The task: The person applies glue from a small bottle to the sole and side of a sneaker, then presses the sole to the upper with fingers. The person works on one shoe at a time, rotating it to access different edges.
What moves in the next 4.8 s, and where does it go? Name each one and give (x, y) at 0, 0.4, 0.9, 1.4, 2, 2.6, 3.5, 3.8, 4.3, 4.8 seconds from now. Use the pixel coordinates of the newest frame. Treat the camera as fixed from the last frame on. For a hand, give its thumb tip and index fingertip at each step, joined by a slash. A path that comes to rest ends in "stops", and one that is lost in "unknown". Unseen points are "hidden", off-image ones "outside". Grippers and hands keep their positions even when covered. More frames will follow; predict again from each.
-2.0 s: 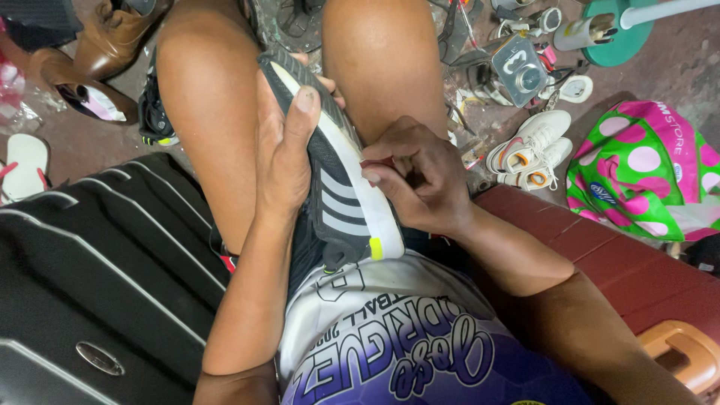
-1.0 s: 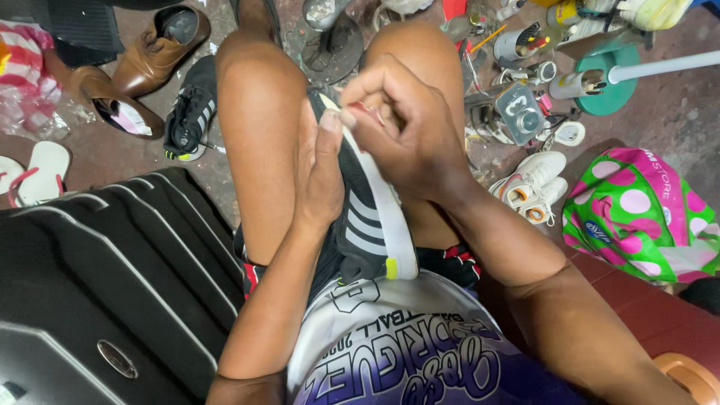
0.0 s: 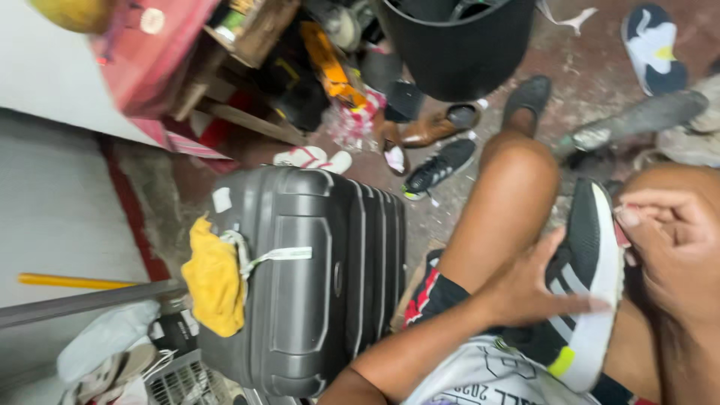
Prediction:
dark gray sneaker with white stripes and white sole: (583, 287) (542, 238) (579, 243) (581, 242) (578, 236) (560, 221) (577, 217) (573, 195) (580, 202) (583, 207)
small folded piece of red sandpaper: (621, 231) (604, 198) (618, 199) (620, 193) (619, 274) (623, 278) (630, 285) (634, 283) (614, 193) (631, 197)
left hand: (596, 301)/(572, 231) (557, 252)/(503, 183) (610, 268)/(573, 189) (613, 270)/(586, 197) (602, 266)/(556, 187) (587, 250)/(543, 186) (595, 241)/(564, 177) (598, 231)/(555, 163) (604, 227)/(579, 178) (610, 234)/(585, 181)
right hand: (624, 211)/(630, 200) (611, 178)/(615, 168) (606, 203)/(622, 197) (611, 187)/(625, 182) (606, 271)/(625, 269) (594, 292)/(608, 292) (627, 271)/(642, 269) (636, 278)/(653, 270) (613, 196)/(625, 192) (625, 189)/(639, 187)

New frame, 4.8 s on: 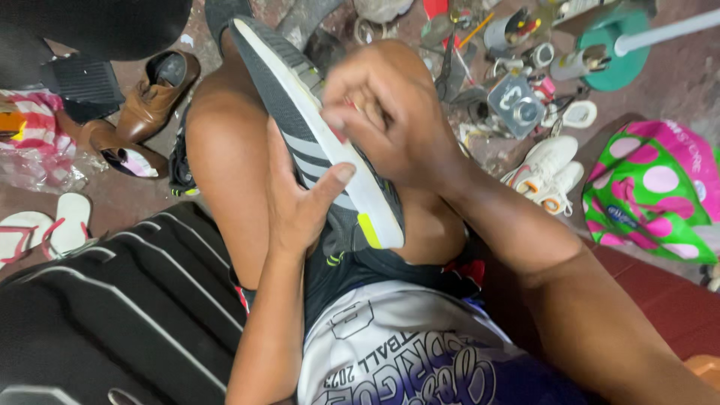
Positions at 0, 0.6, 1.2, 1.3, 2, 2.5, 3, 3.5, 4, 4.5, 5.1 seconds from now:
dark gray sneaker with white stripes and white sole: (321, 144) (329, 149) (306, 148) (299, 146) (311, 137) (305, 128) (302, 129) (302, 133) (305, 133) (316, 134) (338, 139)
small folded piece of red sandpaper: (343, 118) (380, 170) (396, 216) (398, 218) (400, 198) (401, 185) (403, 190) (372, 138) (381, 174) (340, 100) (399, 154)
left hand: (353, 164)/(310, 109) (353, 176)/(307, 115) (316, 165)/(266, 109) (309, 162)/(260, 106) (318, 137)/(264, 86) (314, 133)/(267, 85) (328, 142)/(269, 95) (334, 154)/(271, 98) (339, 154)/(272, 97) (349, 157)/(305, 101) (326, 227)/(274, 191)
right hand: (335, 112)/(342, 105) (378, 163)/(386, 154) (402, 228)/(402, 220) (409, 242)/(407, 224) (415, 168)/(422, 165) (400, 202)/(403, 157) (396, 203)/(407, 185) (369, 154)/(380, 142) (373, 180)/(391, 178) (334, 115)/(345, 107) (387, 159)/(399, 148)

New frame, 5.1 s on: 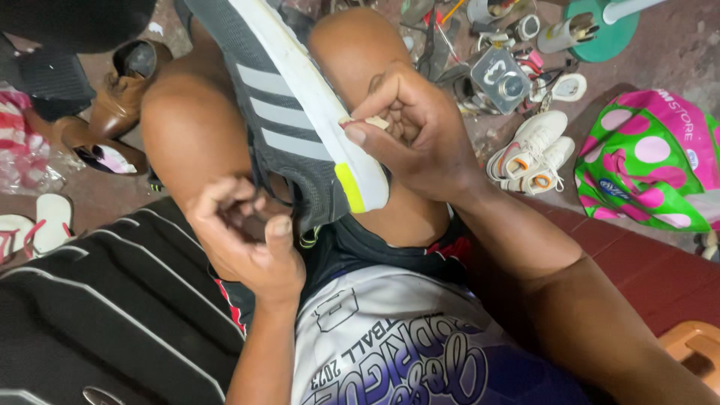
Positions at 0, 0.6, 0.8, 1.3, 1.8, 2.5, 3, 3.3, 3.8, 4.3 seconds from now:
dark gray sneaker with white stripes and white sole: (295, 110) (257, 109) (237, 106) (237, 107) (236, 115) (238, 114) (243, 118) (251, 112) (215, 110) (225, 98)
small folded piece of red sandpaper: (362, 123) (370, 164) (341, 135) (314, 104) (326, 127) (341, 157) (341, 116) (367, 152) (398, 154) (401, 140)
left hand: (286, 205)/(234, 172) (339, 180)/(314, 164) (333, 174)/(310, 153) (333, 177)/(317, 163) (334, 182)/(320, 169) (332, 182)/(319, 170) (342, 200)/(319, 181) (364, 201)/(332, 179) (374, 197)/(336, 169) (371, 188)/(333, 163)
right hand: (350, 129)/(361, 116) (352, 167)/(359, 160) (334, 146)/(346, 142) (306, 110)/(319, 106) (304, 133)/(319, 125) (334, 164)/(338, 161) (342, 103)/(346, 91) (362, 163)/(358, 149) (388, 165)/(385, 146) (384, 150)/(380, 134)

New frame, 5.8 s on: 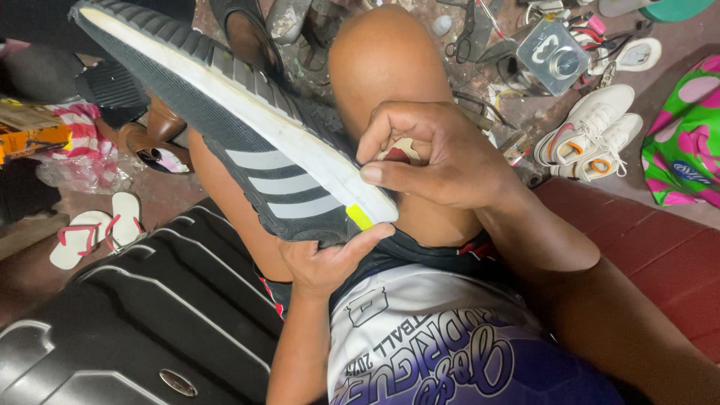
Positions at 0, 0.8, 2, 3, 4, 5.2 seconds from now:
dark gray sneaker with white stripes and white sole: (250, 141) (243, 131) (236, 146) (289, 117) stops
small folded piece of red sandpaper: (399, 152) (417, 165) (382, 164) (371, 267) (358, 245) (379, 230)
left hand: (388, 225)/(347, 191) (378, 202)/(344, 182) (364, 205)/(335, 187) (382, 290)/(337, 247) (371, 262)/(332, 233) (386, 238)/(360, 204)
right hand: (371, 178)/(371, 163) (399, 173)/(401, 153) (375, 137)/(369, 142) (369, 252)/(373, 258) (382, 258)/(356, 224) (402, 233)/(385, 222)

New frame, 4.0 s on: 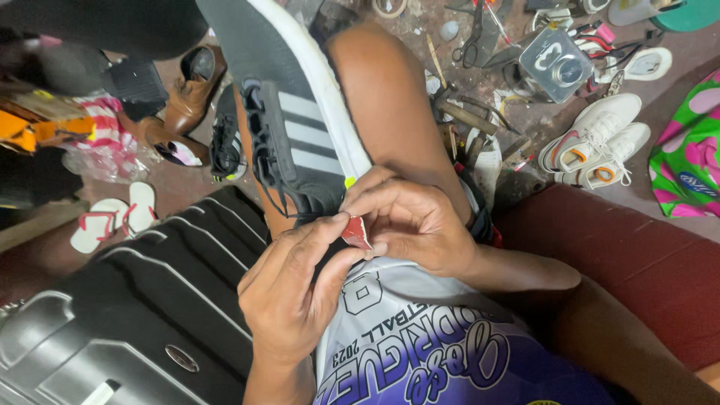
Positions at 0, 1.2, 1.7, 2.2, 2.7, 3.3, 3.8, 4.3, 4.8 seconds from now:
dark gray sneaker with white stripes and white sole: (292, 118) (292, 118) (292, 118) (292, 118) (292, 118) (292, 118) (315, 105) (273, 94) (274, 96)
small folded piece of red sandpaper: (357, 232) (377, 219) (360, 201) (353, 183) (359, 173) (398, 143) (405, 136) (380, 172) (379, 153)
left hand: (368, 249)/(332, 217) (384, 227)/(360, 192) (352, 208)/(342, 195) (343, 187)/(323, 171) (355, 183)/(344, 160) (350, 195)/(307, 172) (362, 205)/(337, 203) (341, 178)/(319, 155) (360, 185)/(341, 165)
right hand: (379, 245)/(356, 213) (399, 222)/(383, 211) (377, 219)/(373, 191) (372, 202)/(370, 191) (373, 180)/(378, 156) (397, 147)/(401, 140) (403, 147)/(401, 144) (386, 173)/(377, 169) (375, 161)/(370, 152)

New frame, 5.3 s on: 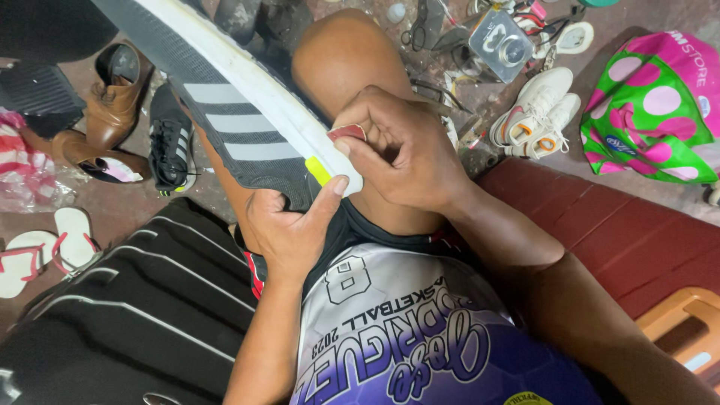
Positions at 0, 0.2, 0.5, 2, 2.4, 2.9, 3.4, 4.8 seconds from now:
dark gray sneaker with white stripes and white sole: (238, 101) (238, 102) (238, 100) (236, 114) (237, 115) (242, 115) (244, 116) (238, 114)
small folded piece of red sandpaper: (348, 133) (362, 156) (332, 103) (358, 156) (360, 159) (348, 137) (359, 148) (344, 89)
right hand: (348, 148)/(347, 140) (351, 160)/(351, 151) (336, 121)/(333, 106) (339, 158)/(345, 149) (347, 163)/(351, 152) (337, 140)/(342, 134) (342, 154)/(347, 144) (334, 105)/(342, 99)

